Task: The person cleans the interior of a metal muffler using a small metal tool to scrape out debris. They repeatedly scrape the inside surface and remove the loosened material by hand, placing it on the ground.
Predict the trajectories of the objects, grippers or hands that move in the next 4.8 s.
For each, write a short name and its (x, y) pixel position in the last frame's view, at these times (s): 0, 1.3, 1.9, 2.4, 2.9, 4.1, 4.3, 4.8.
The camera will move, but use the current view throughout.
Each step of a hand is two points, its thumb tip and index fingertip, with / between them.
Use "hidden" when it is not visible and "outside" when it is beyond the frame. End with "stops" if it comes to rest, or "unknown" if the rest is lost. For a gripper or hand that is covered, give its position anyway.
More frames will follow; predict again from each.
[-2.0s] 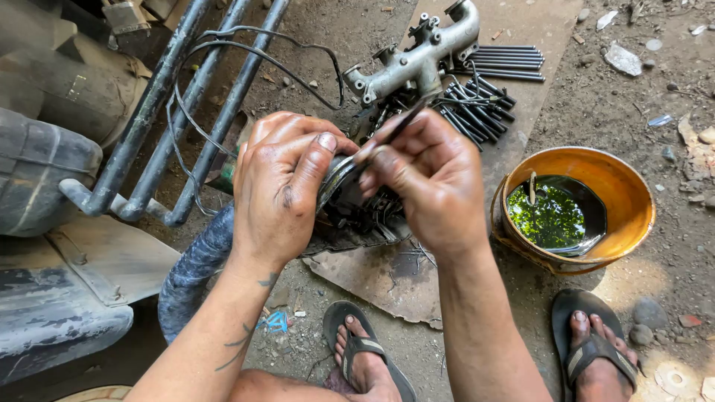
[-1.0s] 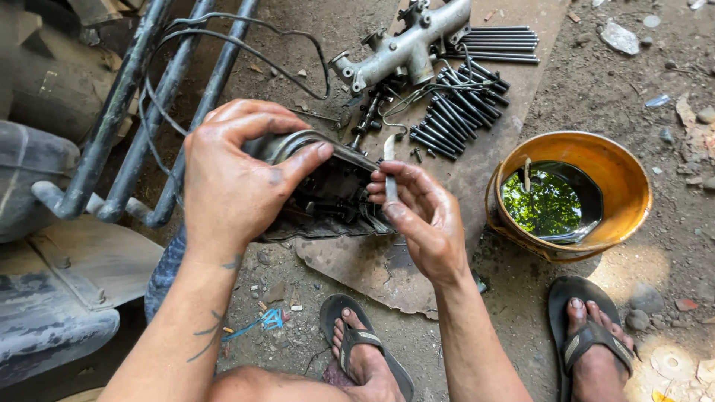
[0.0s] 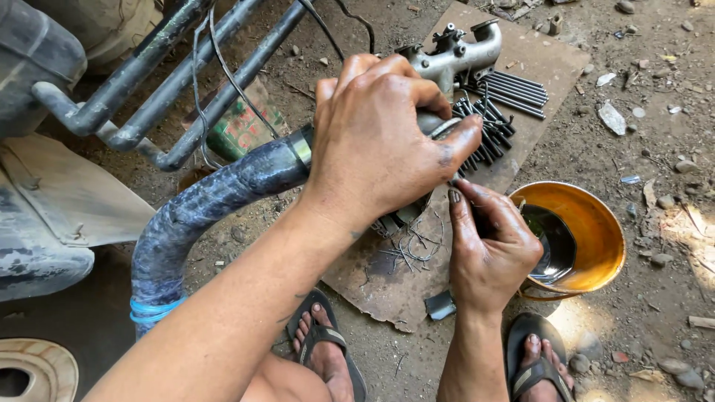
gray metal muffler housing: (416, 168) (364, 149) (358, 147) (355, 140) (354, 139) (361, 138) (359, 137) (370, 141)
flat metal scraper blade: (461, 184) (365, 167) (388, 152) (402, 132) (393, 128) (348, 179) stops
thin black rubber gasket loop: (251, 73) (266, 39) (266, 38) (274, 29) (279, 24) (277, 19) (280, 17) (295, 0)
left hand: (478, 125)/(449, 122) (348, 72)/(349, 73) (289, 43)/(334, 55) (276, 43)/(332, 52) (274, 43)/(329, 56) (253, 41)/(318, 53) (253, 38)/(324, 53) (252, 34)/(316, 49)
right hand: (457, 193)/(460, 182) (370, 180)/(376, 169) (394, 156)/(403, 147) (403, 147)/(410, 141) (399, 146)/(406, 136) (368, 179)/(356, 175) (370, 169)/(362, 165) (393, 182)/(367, 180)

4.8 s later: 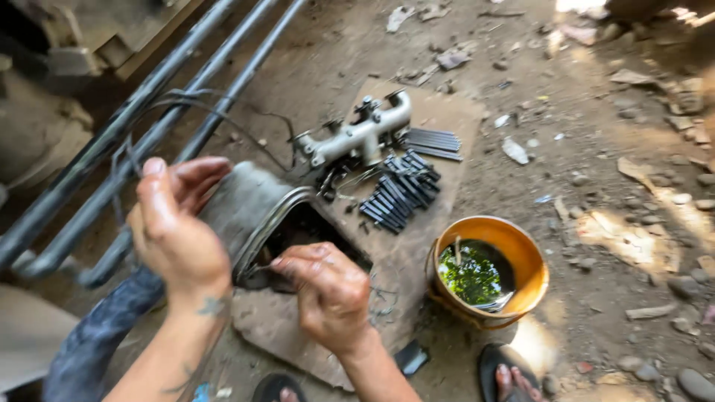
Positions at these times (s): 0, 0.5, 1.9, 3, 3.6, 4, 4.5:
gray metal muffler housing: (279, 229) (287, 240) (298, 235) (303, 236) (299, 235) stops
flat metal scraper blade: (263, 269) hidden (281, 259) hidden hidden (295, 249) (302, 247)
thin black rubber gasket loop: (195, 128) (167, 142) (282, 324) stops
left hand: (152, 168)/(217, 164) (306, 206)/(307, 175) (304, 179)/(296, 172) (310, 179)/(304, 172) (304, 178)/(297, 173) stops
right hand: (300, 263)/(276, 267) (312, 252)/(307, 240) (295, 257)/(295, 256) (312, 240)/(324, 234) (298, 253)/(302, 255) (303, 251)/(310, 247) (294, 258)/(295, 255)

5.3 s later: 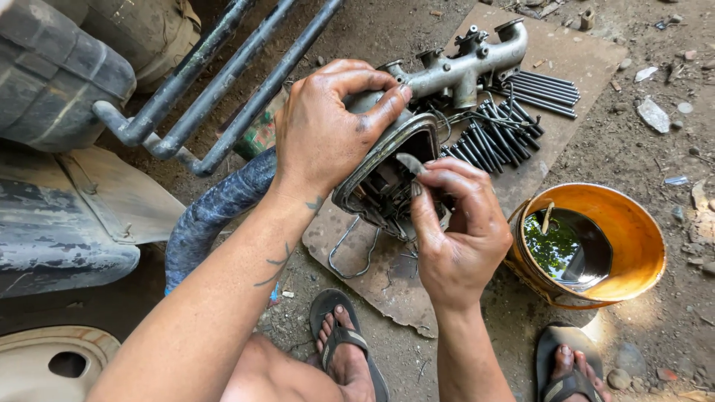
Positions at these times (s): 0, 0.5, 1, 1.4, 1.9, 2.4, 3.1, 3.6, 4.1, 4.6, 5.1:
gray metal muffler housing: (389, 168) (389, 165) (391, 168) (395, 167) (392, 160) (406, 163) (431, 157) (430, 161) (435, 163) stops
flat metal scraper blade: (416, 168) (437, 204) (442, 188) (430, 209) (435, 210) (453, 217) (451, 257) (431, 272) (440, 271) (459, 269) (450, 271)
left hand: (405, 93)/(398, 88) (404, 91)/(397, 92) (406, 92)/(398, 91) (412, 95)/(405, 89) (415, 98)/(403, 98) (427, 105)/(421, 100) (457, 107)/(448, 106) (450, 106)/(442, 107) (456, 108)/(449, 108) (461, 115)/(454, 112) (458, 113)/(449, 108)
right hand: (421, 182)/(423, 180) (479, 273)/(437, 168) (465, 202)/(462, 192) (419, 203)/(433, 202) (389, 194)/(397, 190) (426, 184)/(411, 187) (430, 222)/(400, 239) (415, 231)/(382, 247) (430, 226)/(395, 226) (443, 219)/(429, 198) (436, 223)/(395, 238)

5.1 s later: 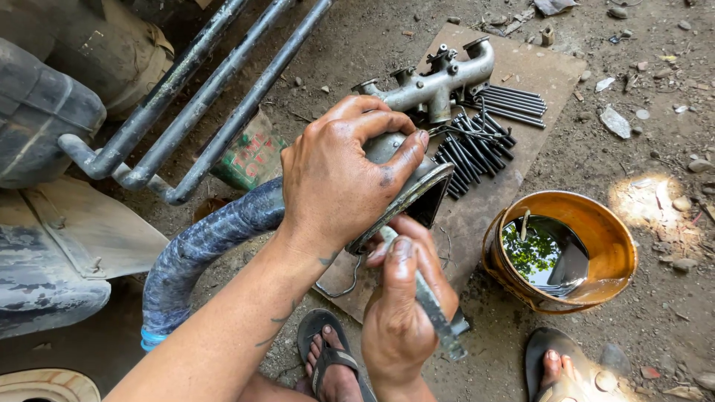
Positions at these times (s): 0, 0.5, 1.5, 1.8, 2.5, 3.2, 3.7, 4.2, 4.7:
gray metal muffler housing: (408, 188) (411, 187) (406, 188) (406, 188) (396, 195) (392, 200) (390, 198) (385, 200) (381, 200)
flat metal scraper blade: (423, 293) (428, 297) (415, 307) (426, 299) (432, 291) (453, 274) (425, 283) (431, 265) (471, 245)
left hand: (421, 137)/(413, 132) (426, 136)/(420, 132) (422, 138)/(415, 134) (420, 137)/(414, 132) (409, 146)/(400, 138) (406, 149)/(400, 141) (401, 143)/(395, 136) (395, 142)/(389, 137) (395, 141)/(389, 139)
right hand: (406, 245)/(368, 261) (412, 249)/(397, 225) (398, 256)/(363, 272) (407, 247)/(368, 267) (410, 242)/(374, 258) (435, 229)/(400, 238) (403, 245)/(382, 225) (414, 235)/(396, 213) (459, 197)/(420, 211)

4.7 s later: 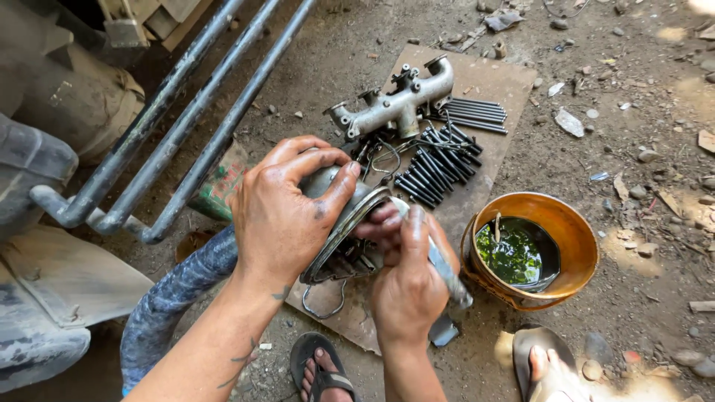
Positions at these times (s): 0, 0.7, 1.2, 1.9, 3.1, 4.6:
gray metal muffler housing: (346, 221) (361, 220) (344, 213) (346, 213) (354, 209) (354, 211)
flat metal scraper blade: (433, 255) (390, 282) (414, 254) (369, 295) (396, 289) (412, 275)
right hand: (418, 211)/(384, 227) (363, 249)/(340, 265) (388, 222)/(376, 221) (335, 262)/(327, 267) (356, 257)/(354, 257) (380, 243)/(363, 257)

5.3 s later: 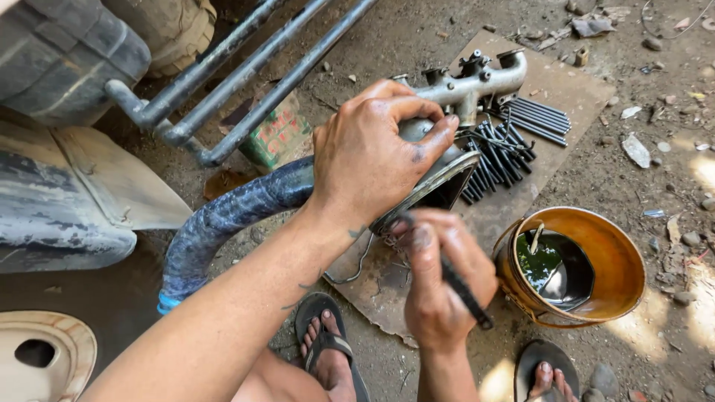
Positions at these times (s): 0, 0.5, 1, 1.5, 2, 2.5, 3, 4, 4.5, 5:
gray metal muffler housing: (430, 173) (427, 174) (423, 174) (427, 173) (427, 174) (429, 172) (433, 176) (393, 166) (395, 174) (390, 164)
flat metal scraper blade: (449, 274) (420, 284) (430, 270) (434, 268) (446, 258) (452, 258) (463, 263) (406, 292) (439, 243) (393, 229)
left hand: (453, 124)/(444, 120) (445, 120)/(437, 117) (435, 119)/(428, 116) (443, 119)/(435, 116) (444, 122)/(436, 118) (447, 121)/(438, 117) (454, 127)/(445, 123) (404, 95)/(396, 93) (407, 98)/(401, 96) (401, 92)/(395, 90)
right hand: (424, 229)/(402, 227) (388, 245)/(376, 243) (399, 235)/(387, 235) (408, 234)/(389, 241) (424, 229)/(398, 238) (428, 227)/(399, 241) (437, 222)/(407, 240) (392, 251)/(377, 233) (408, 195)/(400, 203) (387, 243)/(361, 241)

